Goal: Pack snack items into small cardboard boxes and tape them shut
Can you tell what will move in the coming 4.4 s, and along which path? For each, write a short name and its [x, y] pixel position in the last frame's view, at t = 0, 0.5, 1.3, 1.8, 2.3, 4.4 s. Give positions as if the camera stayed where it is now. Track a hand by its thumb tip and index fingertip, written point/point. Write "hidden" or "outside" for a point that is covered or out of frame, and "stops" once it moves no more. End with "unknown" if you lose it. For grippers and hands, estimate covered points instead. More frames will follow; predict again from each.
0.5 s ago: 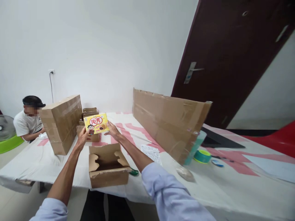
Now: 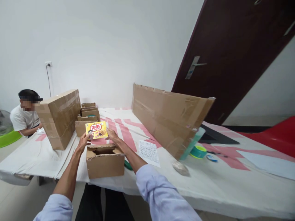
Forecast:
yellow snack box: [96, 130] [97, 133] [96, 118] [85, 143] [87, 135] [89, 127]
small open cardboard box: [106, 162] [106, 162] [106, 162] [106, 164] [101, 155] [87, 137]
left hand: [91, 133]/[91, 134] [92, 135]/[92, 137] [88, 124]/[87, 119] [83, 147]/[79, 144] [85, 136]/[81, 136] [91, 143]/[87, 148]
right hand: [101, 129]/[99, 127] [104, 131]/[101, 130] [110, 117]/[105, 112] [113, 152]/[111, 147] [110, 149]/[109, 143] [129, 166]/[127, 161]

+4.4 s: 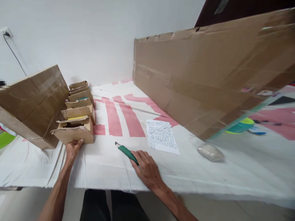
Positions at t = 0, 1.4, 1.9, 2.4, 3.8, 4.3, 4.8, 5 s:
small open cardboard box: [75, 131] [69, 132] [69, 131] [71, 130] hidden [76, 124] stops
green lidded jar: [83, 100] [83, 100] [83, 100] hidden hidden [97, 102] stops
right hand: [133, 159]/[129, 153] [89, 120]/[87, 113] [92, 107]/[90, 110] [90, 102]/[89, 106] unknown

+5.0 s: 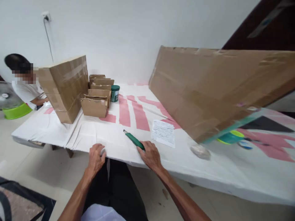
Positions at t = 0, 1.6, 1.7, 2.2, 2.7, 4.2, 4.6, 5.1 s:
left hand: [104, 153]/[106, 147] [82, 145]/[79, 142] [82, 145]/[79, 143] [80, 149]/[78, 145] [80, 154]/[79, 149] [123, 143]/[125, 140] unknown
right hand: [139, 147]/[138, 143] [150, 144]/[149, 140] [149, 146]/[148, 143] [145, 150]/[146, 148] [144, 153]/[145, 150] [145, 148]/[145, 146] stops

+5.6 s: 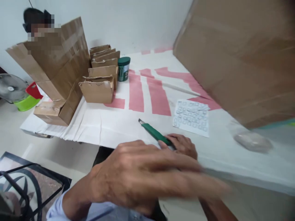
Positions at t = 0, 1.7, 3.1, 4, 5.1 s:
small taped cardboard box: [56, 109] [53, 112] [93, 122] [101, 131] [111, 132]
right hand: [161, 140]/[163, 138] [160, 140]/[162, 137] [160, 139]/[162, 137] [157, 137]/[158, 133] [93, 126]/[96, 130]

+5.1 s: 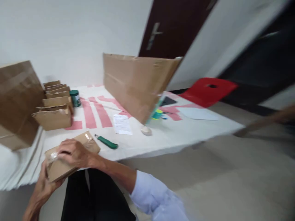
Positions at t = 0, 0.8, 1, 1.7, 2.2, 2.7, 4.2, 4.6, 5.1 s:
small taped cardboard box: [73, 155] [71, 155] [71, 155] [76, 155] [79, 156] [78, 157] [78, 160] stops
right hand: [56, 155]/[60, 159] [84, 128]/[85, 131] [114, 118]/[113, 120] [143, 133]/[142, 135] [143, 136]/[145, 135] [87, 150]/[83, 150] [75, 165]/[75, 167] [75, 166]/[77, 167] [75, 167]/[79, 169]

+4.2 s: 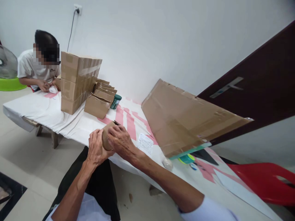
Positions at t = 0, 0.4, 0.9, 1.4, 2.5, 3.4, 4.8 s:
small taped cardboard box: [112, 135] [112, 136] [112, 136] [115, 137] [117, 138] stops
left hand: [112, 149]/[104, 130] [114, 150]/[105, 130] [113, 150]/[105, 130] [114, 151]/[107, 131] [114, 150]/[109, 132] stops
right hand: [109, 137]/[107, 138] [109, 138]/[108, 139] [109, 138]/[110, 141] [113, 138]/[113, 142] [115, 141]/[114, 140] [115, 142]/[115, 142] [116, 142]/[116, 145]

